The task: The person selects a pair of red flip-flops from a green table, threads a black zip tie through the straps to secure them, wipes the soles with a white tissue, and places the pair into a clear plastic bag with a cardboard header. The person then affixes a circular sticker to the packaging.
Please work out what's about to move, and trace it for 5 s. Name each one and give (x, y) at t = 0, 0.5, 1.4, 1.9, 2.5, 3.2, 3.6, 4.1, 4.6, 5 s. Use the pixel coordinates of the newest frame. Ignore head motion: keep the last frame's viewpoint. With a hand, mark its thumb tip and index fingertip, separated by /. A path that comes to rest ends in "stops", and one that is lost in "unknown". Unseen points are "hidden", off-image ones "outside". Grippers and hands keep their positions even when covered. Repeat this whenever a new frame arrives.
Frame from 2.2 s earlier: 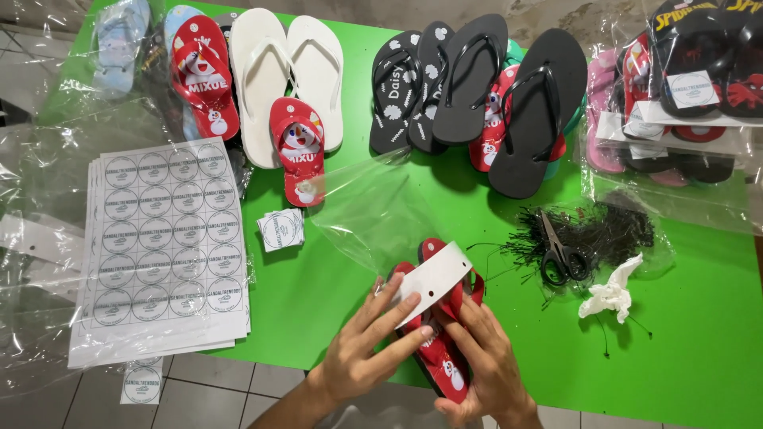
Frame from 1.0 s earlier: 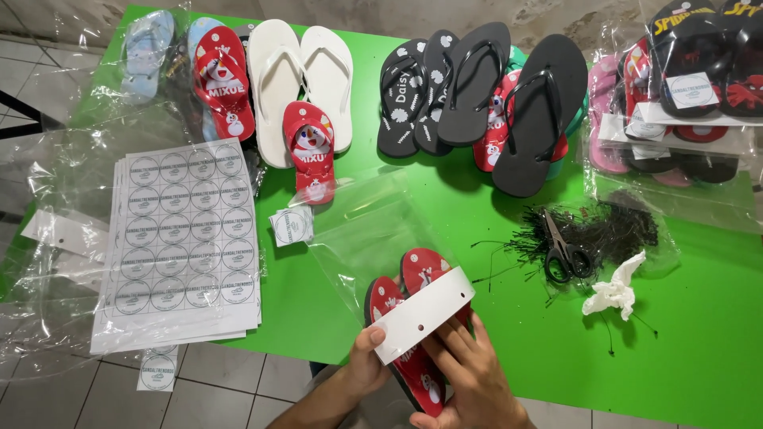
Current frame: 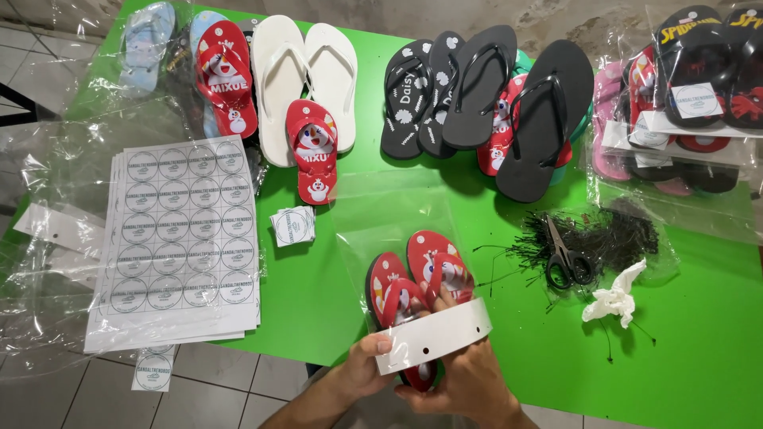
pair of red flip-flops: (423, 298) (434, 283) (430, 260) (426, 255) (423, 246) (428, 239) (427, 235) (429, 234) (416, 230) (421, 219)
clear plastic bag with white header: (409, 265) (436, 291) (434, 279) (433, 279) (431, 277) (431, 272) (432, 268) (433, 268) (426, 263) (428, 247)
left hand: (390, 348)/(427, 333) (402, 354)/(446, 352) (391, 340)/(433, 338) (395, 345)/(442, 337) (394, 341)/(446, 330) (388, 332)/(432, 318) (387, 322)/(415, 320) (389, 323)/(416, 320) (392, 333)/(422, 310) (385, 332)/(384, 276)
right hand: (397, 386)/(421, 310) (411, 350)/(431, 286) (389, 326)/(420, 257) (396, 319)/(408, 265) (399, 309)/(412, 256) (413, 311)/(428, 261) (400, 310)/(394, 283) (399, 325)/(398, 285) (400, 337)/(410, 281) (413, 339)/(407, 293)

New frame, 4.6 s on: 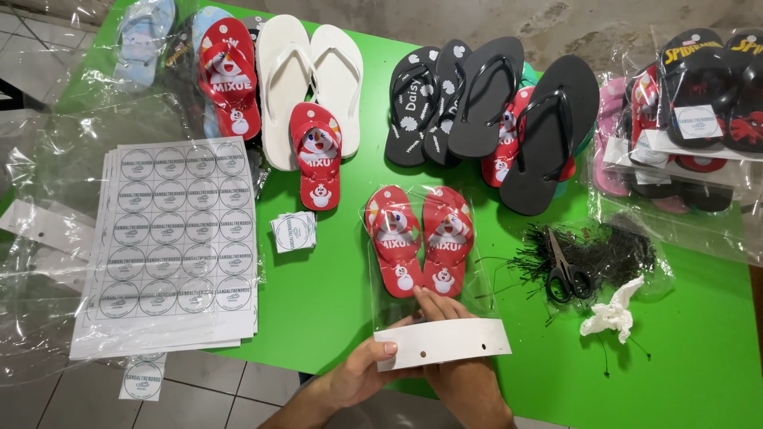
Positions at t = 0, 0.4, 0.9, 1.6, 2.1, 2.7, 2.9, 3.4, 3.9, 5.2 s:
clear plastic bag with white header: (429, 274) (433, 259) (437, 261) (437, 261) (437, 261) (437, 261) (437, 261) (435, 259) (435, 267) (426, 272)
white sticker with round logo: (294, 231) (294, 231) (294, 231) (299, 232) (301, 235) (403, 351) (433, 374) (433, 368) hidden (404, 286)
left hand: (396, 346)/(424, 321) (389, 345)/(387, 287) (307, 271)/(309, 249) (295, 264)/(301, 244) (308, 267)/(306, 249) (390, 368)/(393, 363) (421, 386)/(425, 386) (409, 361)/(419, 349) (407, 378)/(418, 367) (400, 381)/(405, 378)
right hand: (402, 349)/(415, 293) (415, 352)/(411, 305) (446, 369)/(437, 359) (452, 364)/(442, 359) (450, 365)/(443, 358) (462, 366)/(456, 362) (450, 374)/(468, 366) (449, 368)/(444, 381) (439, 364)/(432, 348) (420, 304)/(406, 282)

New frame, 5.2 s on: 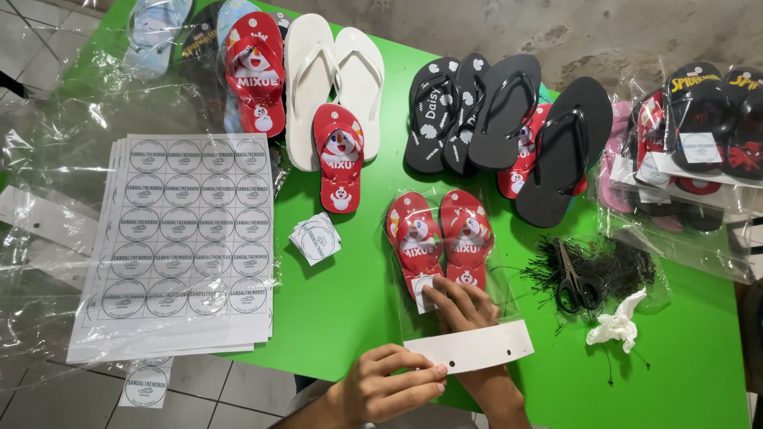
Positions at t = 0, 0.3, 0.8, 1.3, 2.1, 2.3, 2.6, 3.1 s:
pair of red flip-flops: (441, 244) (441, 244) (441, 244) (441, 244) (441, 244) (441, 244) (441, 244) (469, 271)
clear plastic bag with white header: (453, 280) (453, 280) (453, 279) (456, 278) (450, 293) (450, 293) (454, 294) (467, 293)
white sticker with round logo: (426, 293) (426, 291) (425, 283) (432, 292) (432, 292) (432, 292) (432, 292) (448, 298)
left hand: (436, 389)/(440, 386) (434, 388)/(439, 385) (436, 386)/(438, 383) (439, 384)/(441, 376) (396, 318)/(386, 285) (399, 311)/(391, 282) (403, 315)/(395, 292) (420, 352)/(407, 309)
right hand: (438, 311)/(426, 289) (444, 325)/(421, 294) (432, 336)/(421, 297) (474, 419)/(453, 397) (514, 326)/(515, 307) (506, 320)/(505, 303) (510, 323)/(505, 312) (512, 355)/(516, 320)

